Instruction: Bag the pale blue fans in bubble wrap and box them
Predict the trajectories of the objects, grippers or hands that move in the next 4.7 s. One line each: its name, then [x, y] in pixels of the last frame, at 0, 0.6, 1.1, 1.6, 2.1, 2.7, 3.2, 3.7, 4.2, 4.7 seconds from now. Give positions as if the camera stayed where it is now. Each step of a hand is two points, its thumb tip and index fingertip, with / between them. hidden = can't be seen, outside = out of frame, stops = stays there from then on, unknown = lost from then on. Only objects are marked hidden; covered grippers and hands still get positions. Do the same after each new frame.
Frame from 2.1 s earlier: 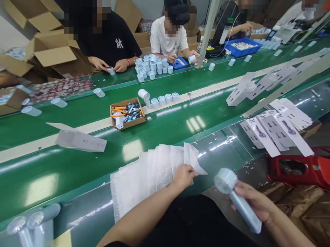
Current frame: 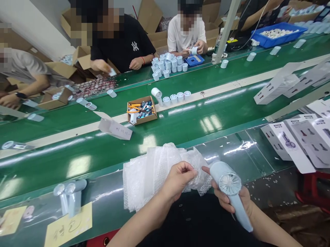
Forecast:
pale blue handheld fan: [231, 192] [218, 194] [214, 193] [209, 194] [185, 190] [37, 177] [44, 180] [78, 154] hidden hidden
bubble wrap bag: [200, 175] [198, 165] [186, 154] [200, 169] [185, 189] [42, 173] [50, 174] [83, 151] [107, 138] [175, 121]
white product box: [114, 128] [114, 128] [114, 128] [114, 128] [114, 128] [118, 126] [117, 135] [125, 139] [137, 145] [180, 130]
left hand: [200, 172]/[194, 173] [194, 166]/[188, 170] [189, 183]/[197, 181] [197, 176]/[198, 179] [190, 211]/[193, 177] [20, 188]/[24, 188] [27, 190]/[37, 189] [70, 155]/[73, 156] [111, 146]/[110, 140] [174, 127]/[176, 121]
right hand: [238, 190]/[207, 171] [219, 191]/[208, 178] [208, 182]/[206, 175] [211, 175]/[216, 185] [200, 175]/[200, 183] [113, 142]/[108, 124] [115, 142]/[100, 129] unknown

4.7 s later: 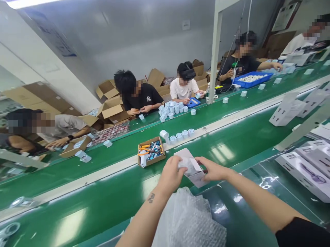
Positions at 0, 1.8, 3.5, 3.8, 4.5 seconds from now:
bubble wrap bag: [187, 163] [241, 137] hidden hidden hidden
white product box: [192, 169] [237, 142] hidden hidden hidden
pale blue handheld fan: outside outside outside outside [226, 231]
left hand: [187, 170]/[187, 164] [217, 173]/[223, 169] outside unknown
right hand: [202, 180]/[192, 161] [234, 150]/[240, 143] unknown

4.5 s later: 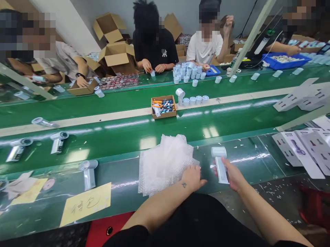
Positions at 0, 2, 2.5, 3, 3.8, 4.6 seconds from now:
pale blue handheld fan: [220, 163] [226, 157] [232, 147] stops
bubble wrap bag: hidden [225, 158] [233, 147] stops
pale blue handheld fan: [89, 174] [86, 171] [154, 179] [234, 189] [224, 189] [224, 178]
bubble wrap bag: hidden [195, 169] [195, 169] [194, 164] [201, 157] [203, 161]
left hand: [204, 180]/[198, 173] [105, 165]/[104, 169] unknown
right hand: [219, 158]/[216, 162] [220, 156]/[225, 149] [204, 148]/[206, 146] [228, 172]/[225, 174] [223, 171]/[227, 176] [222, 170]/[220, 172]

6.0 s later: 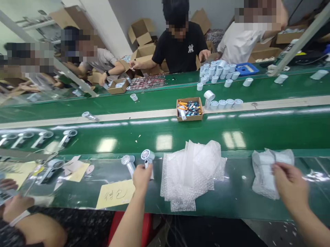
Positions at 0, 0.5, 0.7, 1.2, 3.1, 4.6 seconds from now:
pale blue handheld fan: [267, 173] [284, 169] stops
bubble wrap bag: [266, 174] [284, 170] stops
pale blue handheld fan: hidden [261, 193] [263, 204] [263, 206] [265, 170] [265, 170]
bubble wrap bag: hidden [207, 157] [208, 152] [229, 164] [265, 171] [265, 171]
pale blue handheld fan: [129, 165] [129, 165] [129, 165] [129, 165] hidden [271, 222]
right hand: [266, 165]/[267, 163] [250, 181]/[249, 183] [258, 190]/[248, 189] [253, 190]/[245, 186] [294, 164]/[295, 161] [258, 200]/[256, 198]

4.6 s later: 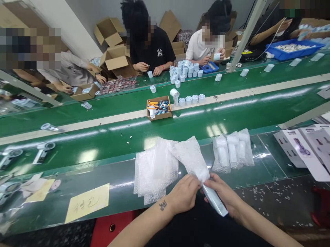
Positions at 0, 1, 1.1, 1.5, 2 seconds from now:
pale blue handheld fan: [211, 193] [261, 145] [255, 145] stops
bubble wrap bag: [192, 157] [261, 145] [256, 144] stops
bubble wrap bag: hidden [167, 152] [168, 154] [191, 167] [176, 161]
left hand: [199, 188]/[203, 190] [177, 153]/[182, 147] [178, 152]/[181, 150] [177, 146]/[174, 150] [165, 175]/[163, 170]
right hand: [203, 178]/[206, 177] [259, 141]/[256, 140] [253, 143]/[251, 142] [199, 162]/[195, 150] [183, 160]/[188, 149]

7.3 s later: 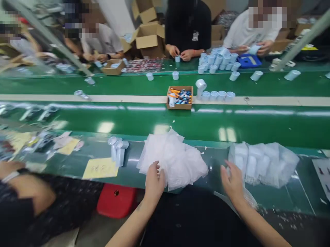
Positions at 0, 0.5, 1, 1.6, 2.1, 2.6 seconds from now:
stack of bubble wrap bags: [170, 160] [159, 156] stops
pale blue handheld fan: [121, 152] [121, 152] [121, 151] [184, 157] [221, 186] [226, 198]
bubble wrap bag: [238, 200] [205, 177] [179, 155] [175, 152] [190, 156] [190, 162]
left hand: [164, 170]/[161, 163] [187, 183]/[192, 174] [124, 158]/[119, 159] [177, 163]/[178, 167] [179, 161]/[180, 163] [174, 148]/[173, 152]
right hand: [215, 172]/[216, 165] [207, 185]/[208, 176] [184, 153]/[187, 143] [196, 152]/[191, 153] [221, 182]/[218, 176] [225, 191]/[219, 184]

